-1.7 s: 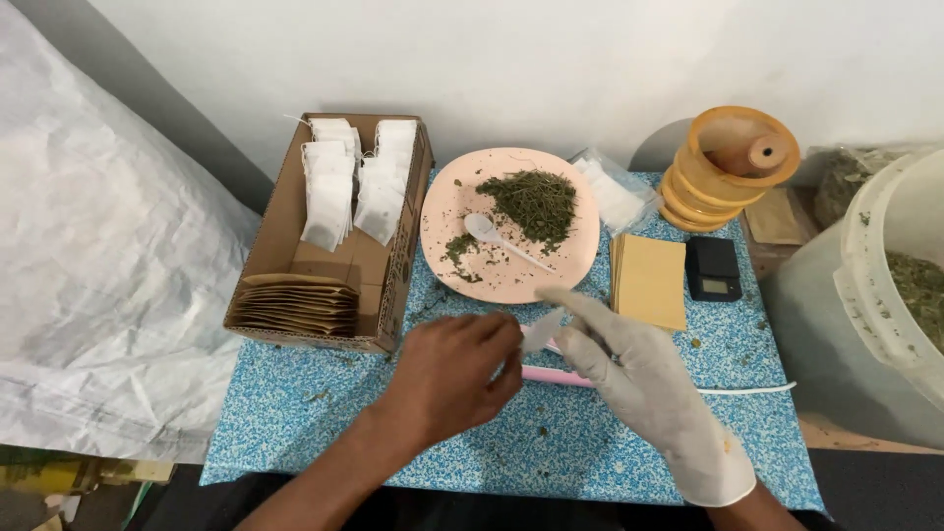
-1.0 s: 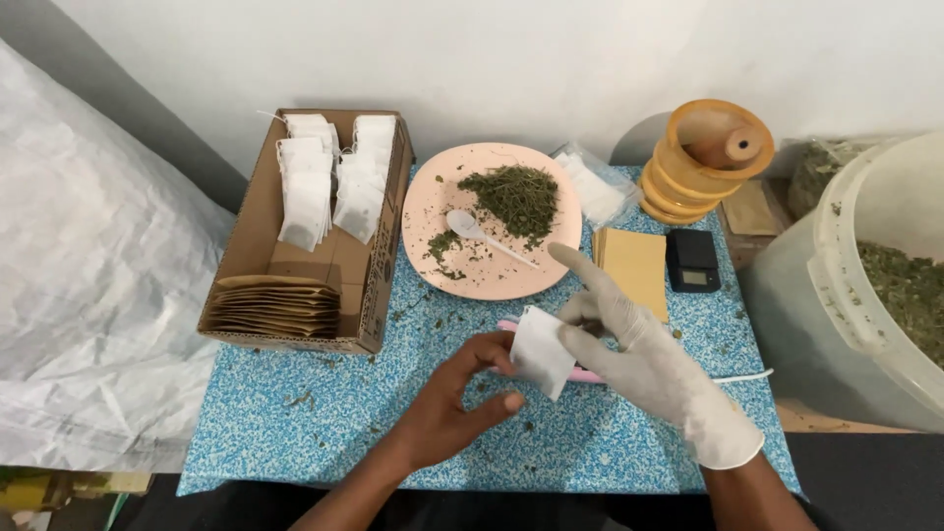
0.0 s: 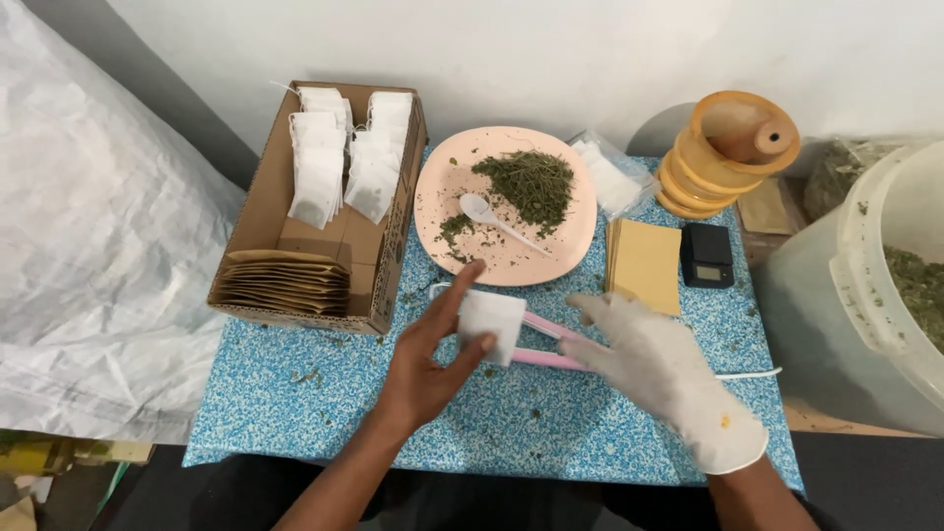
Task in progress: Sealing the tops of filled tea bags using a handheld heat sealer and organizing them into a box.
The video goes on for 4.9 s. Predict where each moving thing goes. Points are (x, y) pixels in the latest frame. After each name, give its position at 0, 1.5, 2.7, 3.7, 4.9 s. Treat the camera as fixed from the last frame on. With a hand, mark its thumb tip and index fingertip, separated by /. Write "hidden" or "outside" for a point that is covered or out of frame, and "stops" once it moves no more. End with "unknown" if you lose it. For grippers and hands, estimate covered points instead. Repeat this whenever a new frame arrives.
white filled tea bag: (490, 326) (519, 364) (509, 349) (492, 365) hidden
pink handheld heat sealer: (558, 345) (566, 350) (549, 361) (532, 356) (533, 344)
left hand: (489, 339)/(469, 263) (524, 374)/(507, 309) (516, 382)/(514, 323) (502, 370)/(503, 330) (494, 367)/(462, 267)
right hand: (557, 341)/(574, 298) (543, 374)/(542, 346) (540, 379)/(530, 342) (523, 372)/(513, 344) (522, 360)/(522, 333)

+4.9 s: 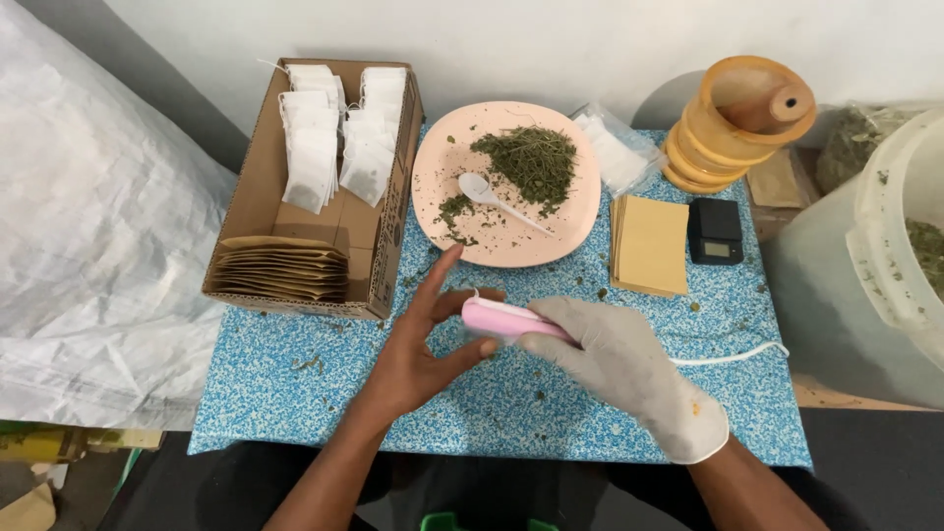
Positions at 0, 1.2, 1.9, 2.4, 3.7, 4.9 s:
pink handheld heat sealer: (534, 324) (534, 327) (533, 325) (532, 331) (527, 342) (513, 365)
left hand: (494, 349)/(458, 247) (497, 340)/(508, 319) (497, 341)/(498, 304) (496, 339)/(499, 307) (502, 352)/(516, 345) (493, 352)/(494, 340)
right hand: (523, 341)/(522, 313) (518, 347)/(515, 315) (521, 346)/(518, 316) (521, 349)/(517, 318) (517, 357)/(527, 341) (502, 376)/(519, 362)

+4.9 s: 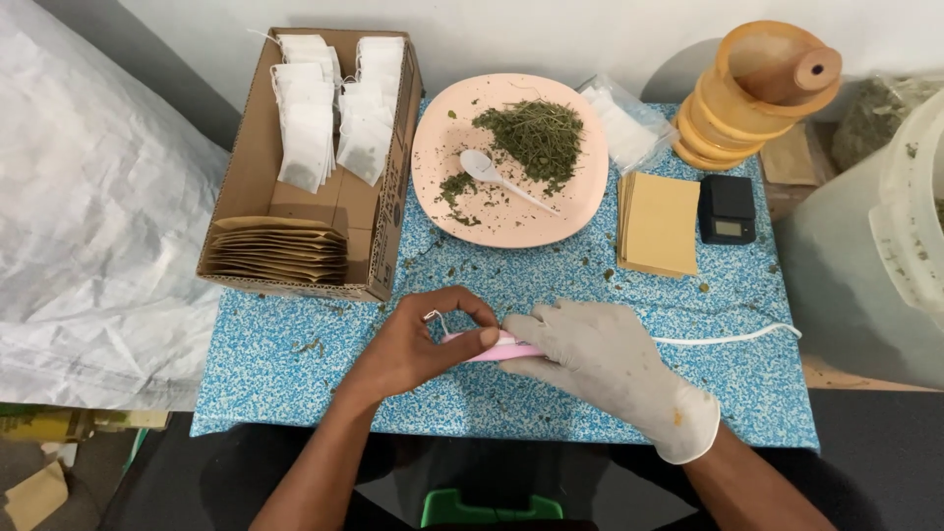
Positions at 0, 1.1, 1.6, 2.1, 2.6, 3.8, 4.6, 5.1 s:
white filled tea bag: hidden (503, 323) (501, 326) (500, 326) (480, 296) (469, 273) stops
pink handheld heat sealer: (516, 348) (544, 307) (541, 307) (540, 309) (553, 301) (574, 307) (590, 318) (590, 318)
left hand: (496, 335)/(498, 323) (498, 323)/(505, 307) (500, 317)/(505, 302) (502, 318)/(505, 301) (488, 301)/(488, 298) (469, 276)/(475, 280) stops
right hand: (505, 359)/(523, 346) (528, 322)/(525, 303) (526, 319)/(525, 305) (521, 325)/(521, 302) (536, 318)/(534, 276) (551, 326)/(561, 279) (656, 263)/(653, 258) (662, 263)/(672, 258)

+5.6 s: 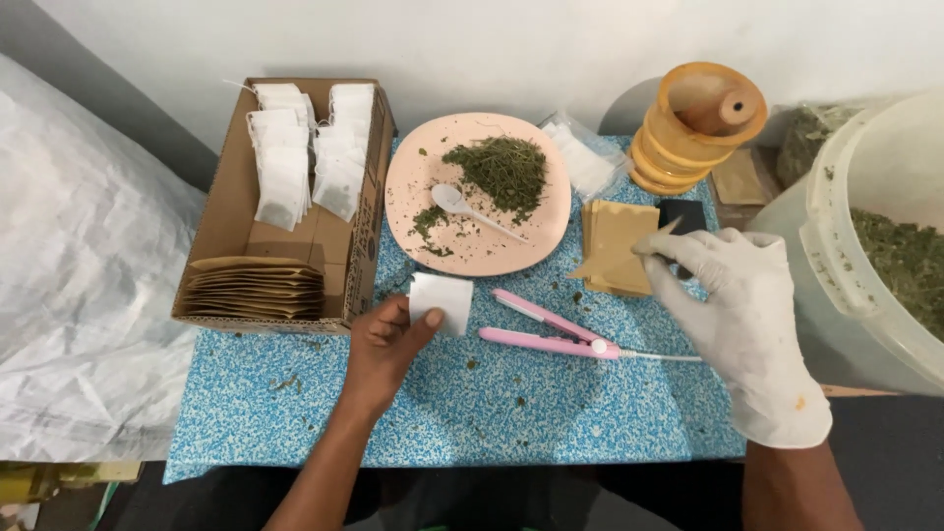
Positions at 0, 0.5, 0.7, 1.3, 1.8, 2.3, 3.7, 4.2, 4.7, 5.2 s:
white filled tea bag: (440, 304) (471, 338) (484, 350) (494, 363) (475, 359) (469, 359) (503, 364) (513, 370) (519, 369) hidden
brown paper pouch: (622, 254) (526, 296) (500, 325) (471, 341) (468, 342) (461, 344) (447, 344) (454, 334) (456, 344) (475, 352)
left hand: (437, 319)/(441, 312) (465, 352)/(474, 331) (470, 363)/(481, 323) (482, 379)/(492, 347) (479, 372)/(489, 346) (472, 363)/(484, 329) (446, 340)/(447, 284) (486, 322)/(457, 325) (478, 306)/(481, 311) (501, 326)/(485, 340)
right hand: (652, 256)/(640, 259) (594, 286)/(572, 282) (544, 330)/(531, 316) (520, 333)/(499, 317) (486, 356)/(460, 302) (481, 363)/(469, 373) (497, 342)/(507, 346) (491, 337)/(520, 362) (489, 314)/(505, 346) (506, 345)/(505, 346)

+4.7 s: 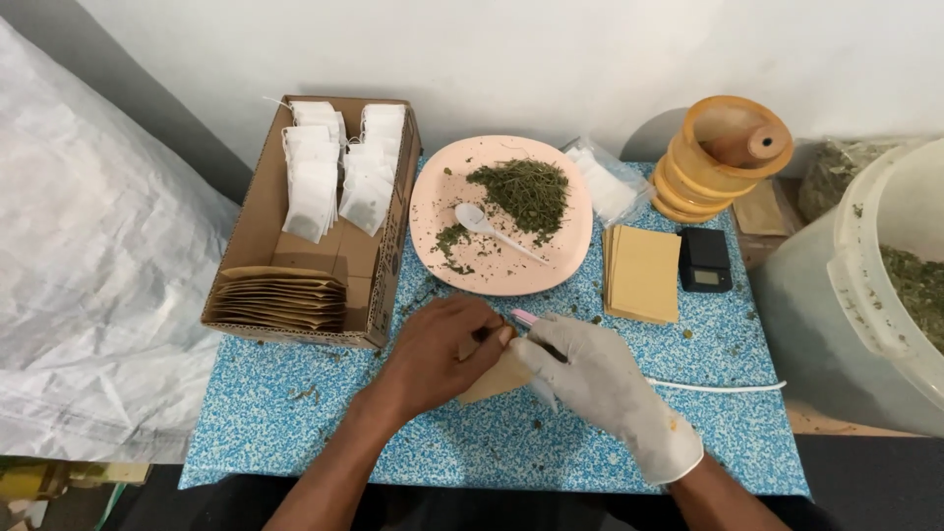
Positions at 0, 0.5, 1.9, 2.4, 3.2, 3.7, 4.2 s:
white filled tea bag: (543, 392) hidden hidden hidden (562, 346) (567, 324) (552, 325)
brown paper pouch: (491, 366) (506, 374) (517, 384) (521, 388) (501, 357) (506, 363) (511, 367)
left hand: (505, 327)/(507, 332) (526, 348)/(509, 361) (548, 420)/(551, 335) (555, 440)/(552, 336) (520, 386)/(512, 311) (533, 399)/(516, 307) (543, 414)/(520, 307)
right hand: (514, 335)/(529, 368) (529, 366)/(527, 367) (528, 384)/(527, 394) (512, 385)/(516, 403) (541, 344)/(536, 330) (577, 327)/(572, 309) (559, 329)/(555, 313)

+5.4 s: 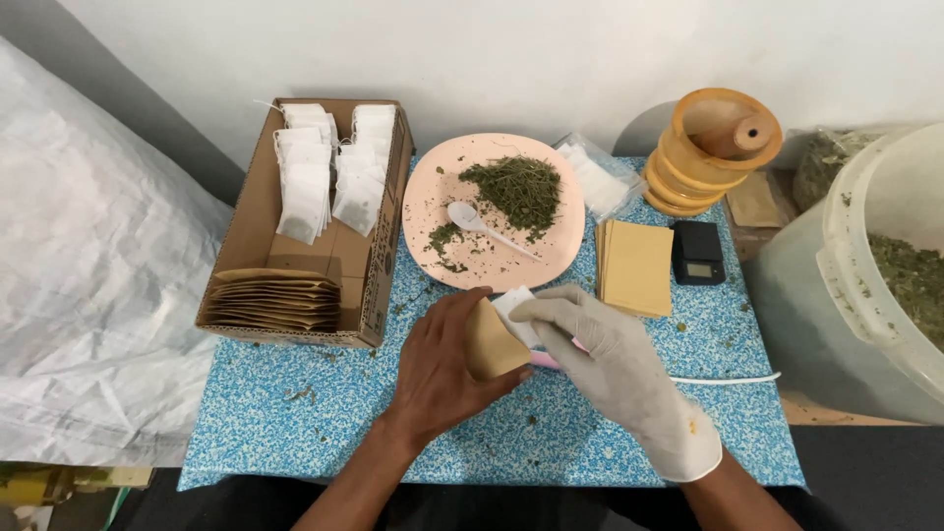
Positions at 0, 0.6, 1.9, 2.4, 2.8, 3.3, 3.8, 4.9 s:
white filled tea bag: (516, 316) (515, 321) (513, 327) (497, 383) hidden hidden hidden hidden
brown paper pouch: (494, 342) (494, 340) (491, 344) (474, 388) (477, 385) (481, 385) (487, 387) (497, 386)
left hand: (524, 374)/(485, 287) (520, 361)/(486, 291) (529, 372)/(496, 307) (497, 402)/(524, 377) (495, 410)/(523, 361) (481, 402)/(519, 357) (492, 408)/(524, 357) (471, 403)/(515, 349)
right hand: (542, 318)/(513, 311) (528, 332)/(518, 316) (512, 346)/(506, 330) (504, 392)/(502, 397) (498, 396)/(505, 407) (496, 406)/(485, 373) (500, 405)/(498, 390) (509, 414)/(547, 375)

